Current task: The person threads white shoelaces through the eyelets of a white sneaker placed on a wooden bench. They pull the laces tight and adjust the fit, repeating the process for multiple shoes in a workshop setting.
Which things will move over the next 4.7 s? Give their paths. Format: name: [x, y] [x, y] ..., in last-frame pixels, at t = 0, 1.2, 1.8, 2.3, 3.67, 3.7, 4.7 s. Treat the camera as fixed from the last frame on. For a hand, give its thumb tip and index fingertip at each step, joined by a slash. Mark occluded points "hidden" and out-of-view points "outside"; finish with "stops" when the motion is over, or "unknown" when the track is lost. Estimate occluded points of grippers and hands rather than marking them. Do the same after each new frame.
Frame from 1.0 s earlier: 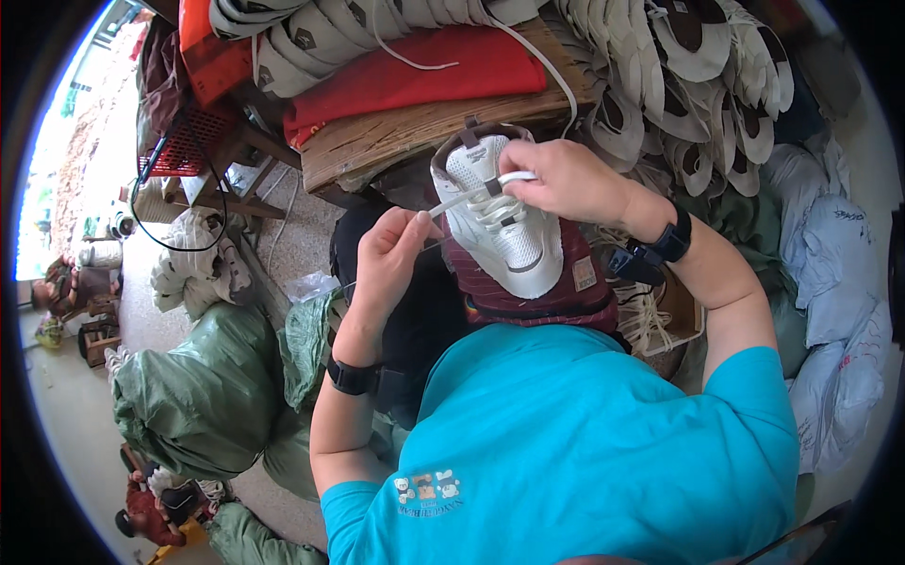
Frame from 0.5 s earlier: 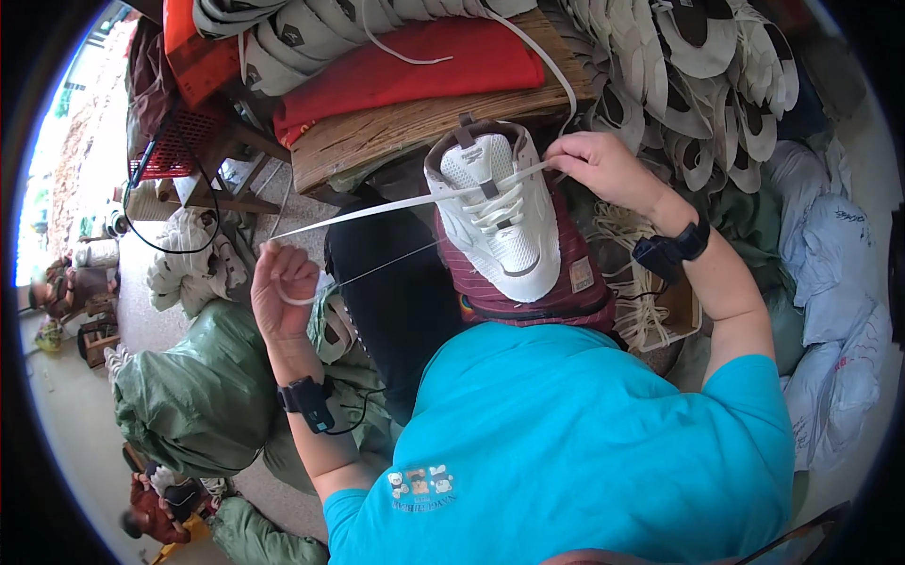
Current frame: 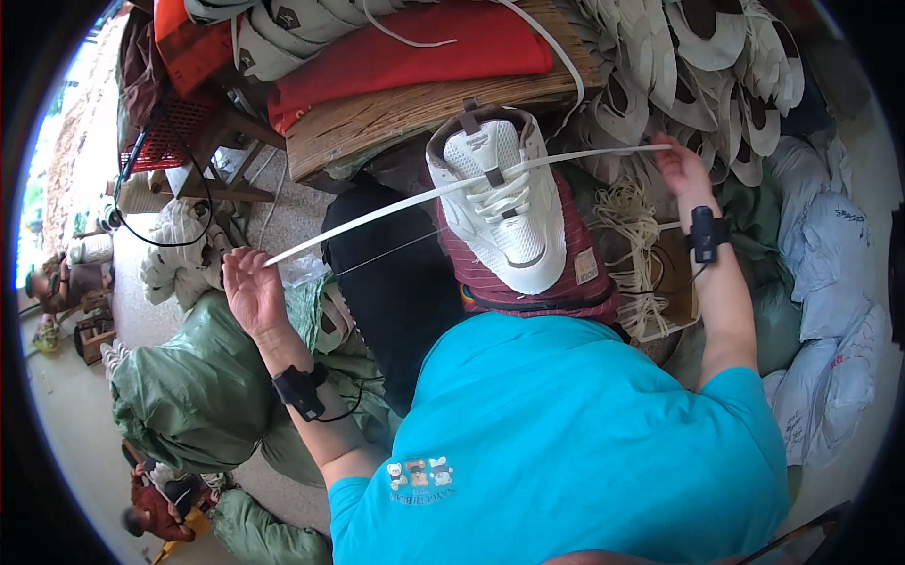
white shoelace: [499, 191] [498, 193] [500, 190] [498, 189] [498, 213] [499, 207] [491, 182]
left hand: [222, 263]/[226, 251] [451, 193]/[463, 207] [449, 185]/[440, 177] [455, 189]/[453, 173] [487, 164]/[490, 158] [487, 163]/[490, 160] [386, 168]/[411, 174]
right hand: [672, 138]/[664, 130] [532, 158]/[519, 137] [546, 155]/[530, 142] [528, 155]/[539, 153] [473, 172]/[457, 178] [475, 159]/[457, 168] [542, 148]/[544, 140]

